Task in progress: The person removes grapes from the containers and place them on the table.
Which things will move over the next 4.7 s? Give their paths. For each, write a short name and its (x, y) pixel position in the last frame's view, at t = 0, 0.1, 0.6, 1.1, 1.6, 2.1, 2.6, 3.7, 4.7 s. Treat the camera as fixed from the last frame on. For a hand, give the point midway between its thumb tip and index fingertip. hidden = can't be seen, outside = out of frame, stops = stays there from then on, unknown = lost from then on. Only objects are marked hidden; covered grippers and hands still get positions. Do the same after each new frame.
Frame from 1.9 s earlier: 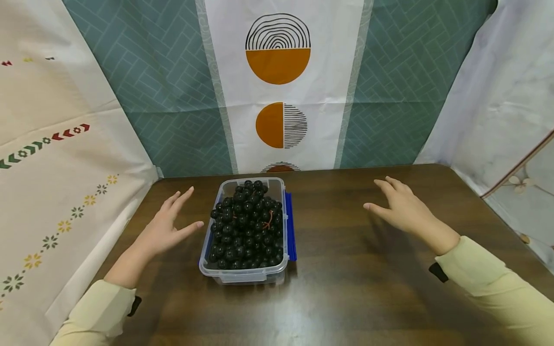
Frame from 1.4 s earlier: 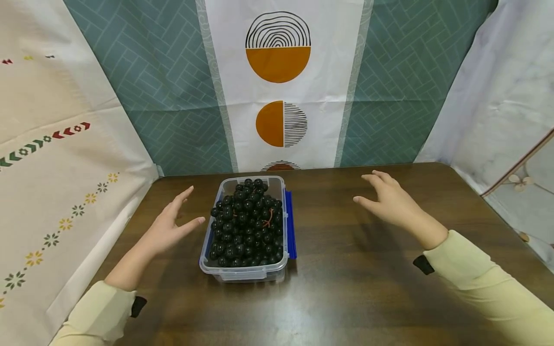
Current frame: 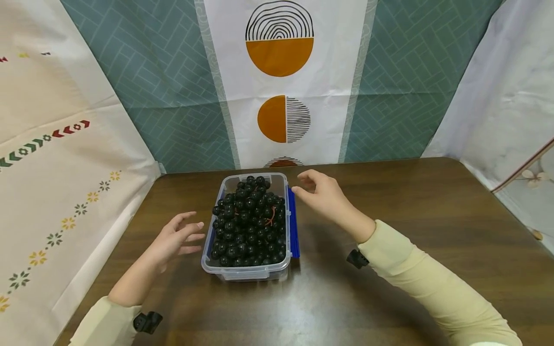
left hand: (195, 218) (197, 220) (201, 224) (205, 222) (206, 221) stops
right hand: (293, 184) (289, 185) (268, 196) (260, 199) (252, 203) (245, 204) (245, 205) (240, 199) (243, 194)

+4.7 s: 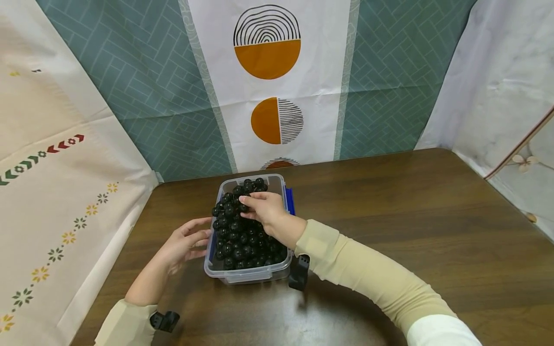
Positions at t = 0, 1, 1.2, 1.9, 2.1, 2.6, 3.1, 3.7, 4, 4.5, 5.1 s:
bunch of black grapes: (236, 210) (236, 208) (237, 205) (237, 195) (240, 191) (256, 178) (280, 173) (316, 172) (334, 180) (345, 186) (338, 198)
right hand: (240, 197) (241, 184) (243, 181) (245, 169) (248, 166) (265, 151) (290, 144) (329, 146) (346, 155) (358, 164) (346, 176)

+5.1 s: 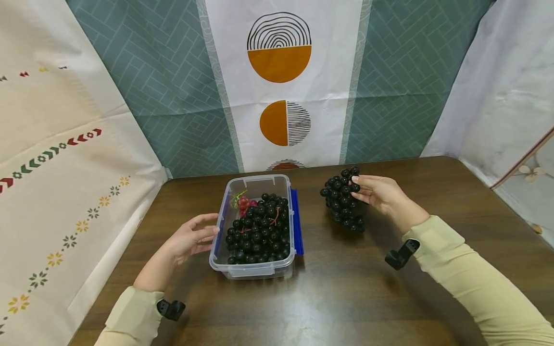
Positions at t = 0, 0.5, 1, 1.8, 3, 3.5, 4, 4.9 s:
bunch of black grapes: (343, 199) (335, 202) (331, 202) (321, 200) stops
right hand: (352, 178) (339, 181) (337, 182) (326, 186) (340, 179) (336, 175) (327, 169) (285, 195)

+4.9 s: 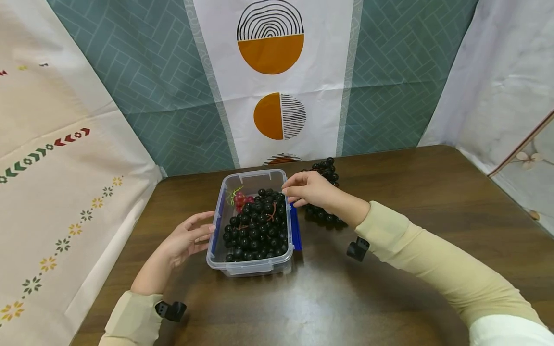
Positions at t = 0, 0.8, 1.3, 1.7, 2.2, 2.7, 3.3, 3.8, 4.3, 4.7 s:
right hand: (281, 191) (267, 204) (266, 206) (264, 212) (263, 210) (261, 214) (261, 213) (260, 210) (259, 212) (255, 204)

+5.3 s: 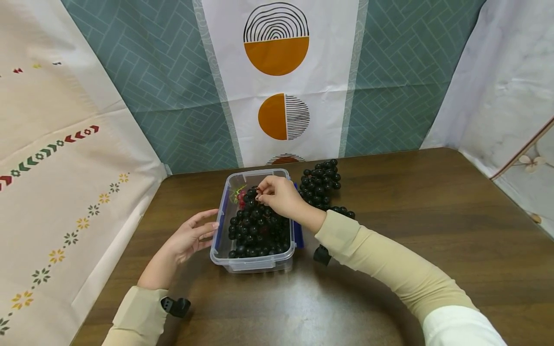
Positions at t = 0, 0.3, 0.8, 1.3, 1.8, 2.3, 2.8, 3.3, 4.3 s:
bunch of black grapes with brown stem: (259, 219) (261, 215) (262, 213) (267, 208) (272, 202) (278, 199) (294, 194) (326, 185) (372, 199)
right hand: (255, 196) (257, 189) (259, 186) (262, 181) (267, 171) (274, 163) (293, 155) (331, 152) (380, 166)

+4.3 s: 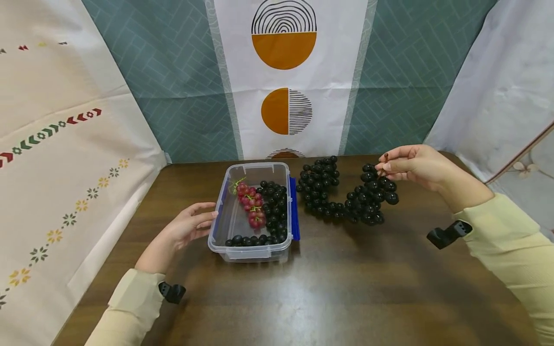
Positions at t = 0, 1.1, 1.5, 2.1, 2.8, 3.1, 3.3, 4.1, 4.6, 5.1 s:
bunch of black grapes with brown stem: (371, 196) (379, 191) (388, 189) (386, 195) (373, 198) stops
right hand: (381, 164) (380, 159) (391, 157) (390, 162) (368, 162) (364, 159) (363, 158) (356, 161) (363, 160) (373, 167)

